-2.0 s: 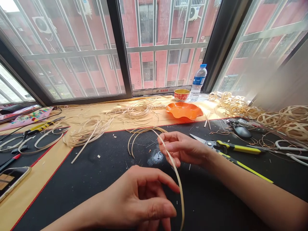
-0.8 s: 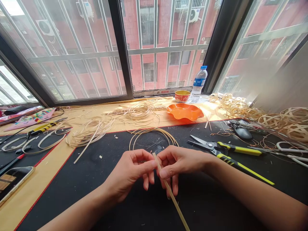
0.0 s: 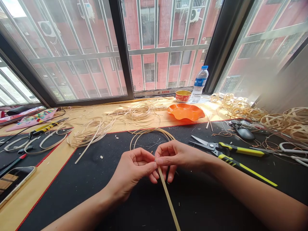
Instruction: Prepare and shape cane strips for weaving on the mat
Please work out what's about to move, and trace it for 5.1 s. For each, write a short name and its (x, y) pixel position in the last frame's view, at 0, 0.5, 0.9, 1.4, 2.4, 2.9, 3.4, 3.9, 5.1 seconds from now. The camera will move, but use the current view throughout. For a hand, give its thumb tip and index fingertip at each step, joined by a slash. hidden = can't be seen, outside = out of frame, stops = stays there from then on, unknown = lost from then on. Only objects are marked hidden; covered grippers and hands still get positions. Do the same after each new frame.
flat pale cane strip: (167, 191) (163, 193) (163, 193) (163, 193) (162, 195) (162, 195) (163, 195) (161, 195) (162, 192)
left hand: (166, 167)/(157, 164) (166, 167)/(155, 159) (167, 168)/(154, 159) (168, 169)/(155, 160) (169, 169)/(157, 161) (169, 169)/(158, 162) (166, 165)/(157, 166) (165, 164)/(157, 161) (161, 157)/(156, 167)

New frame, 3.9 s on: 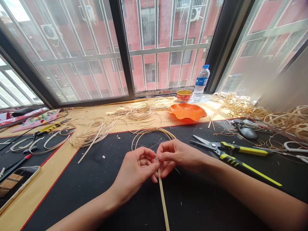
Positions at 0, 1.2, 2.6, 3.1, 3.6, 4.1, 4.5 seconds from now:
flat pale cane strip: (162, 194) (163, 191) (170, 191) (157, 189) (163, 189) (161, 187) (161, 184)
left hand: (166, 163)/(158, 160) (162, 156)/(157, 166) (155, 150)/(150, 159) (151, 147)/(147, 154) (148, 144)/(147, 152) (147, 143)/(146, 150) (147, 141)/(144, 148)
right hand: (155, 160)/(159, 161) (156, 166)/(161, 167) (154, 167)/(152, 158) (153, 173)/(151, 160) (154, 174)/(147, 158) (154, 173)/(148, 157) (152, 171)/(147, 157)

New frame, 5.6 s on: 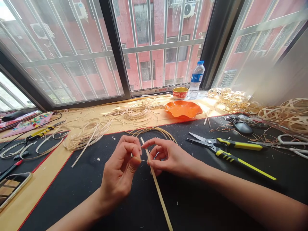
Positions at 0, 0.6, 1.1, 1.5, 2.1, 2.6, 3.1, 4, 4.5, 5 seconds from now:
hair-thin cane sliver: (143, 160) (143, 153) (140, 152) (138, 152) (133, 151) (132, 150) (129, 150) (123, 145) (115, 142) (113, 140)
left hand: (141, 154)/(140, 163) (133, 138)/(130, 138) (148, 150)/(146, 156) (147, 153)/(145, 158) (143, 152)/(143, 157) (139, 151)/(141, 157) (135, 150)/(135, 156) (126, 145)/(125, 150) (117, 137)/(112, 145) (113, 132)/(109, 141)
right hand: (148, 166)/(142, 151) (149, 166)/(145, 145) (146, 165)/(148, 153) (146, 165)/(147, 158) (149, 176)/(139, 158) (150, 169)/(139, 158) (151, 172)/(138, 159) (153, 177)/(145, 164) (154, 181)/(139, 162) (154, 174)/(147, 165)

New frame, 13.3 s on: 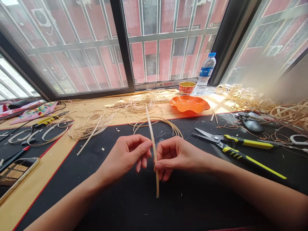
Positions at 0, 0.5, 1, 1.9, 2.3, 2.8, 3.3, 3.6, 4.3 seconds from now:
flat pale cane strip: (154, 149) (154, 153) (154, 163) (155, 163) (140, 151) (153, 143) (160, 164) (159, 163) (156, 169)
left hand: (157, 144)/(153, 154) (158, 150)/(153, 157) (159, 150)/(151, 158) (158, 149)/(152, 157) (147, 136)/(147, 139) (157, 154)/(157, 152) (164, 176)/(163, 173) (166, 174)/(160, 170) (168, 162)/(162, 164)
right hand: (154, 169)/(158, 166) (152, 168)/(156, 167) (151, 170)/(152, 171) (152, 172)/(154, 173) (167, 126)/(168, 129) (172, 126)/(170, 125) (174, 120)/(172, 121) (177, 120)/(172, 120) (168, 121)/(167, 124)

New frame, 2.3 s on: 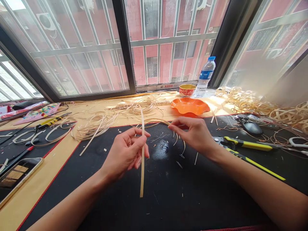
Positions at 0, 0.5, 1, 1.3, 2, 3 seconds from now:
flat pale cane strip: (143, 151) (155, 144) (162, 164) (161, 163) (158, 169) (172, 156)
left hand: (150, 136)/(150, 140) (159, 154)/(159, 153) (166, 176)/(165, 173) (168, 174)/(162, 170) (170, 162)/(164, 164) (181, 196)/(176, 192)
right hand: (168, 128)/(169, 130) (173, 127)/(171, 126) (175, 122)/(173, 123) (178, 122)/(174, 122) (170, 123)/(169, 125) (173, 124)/(166, 109)

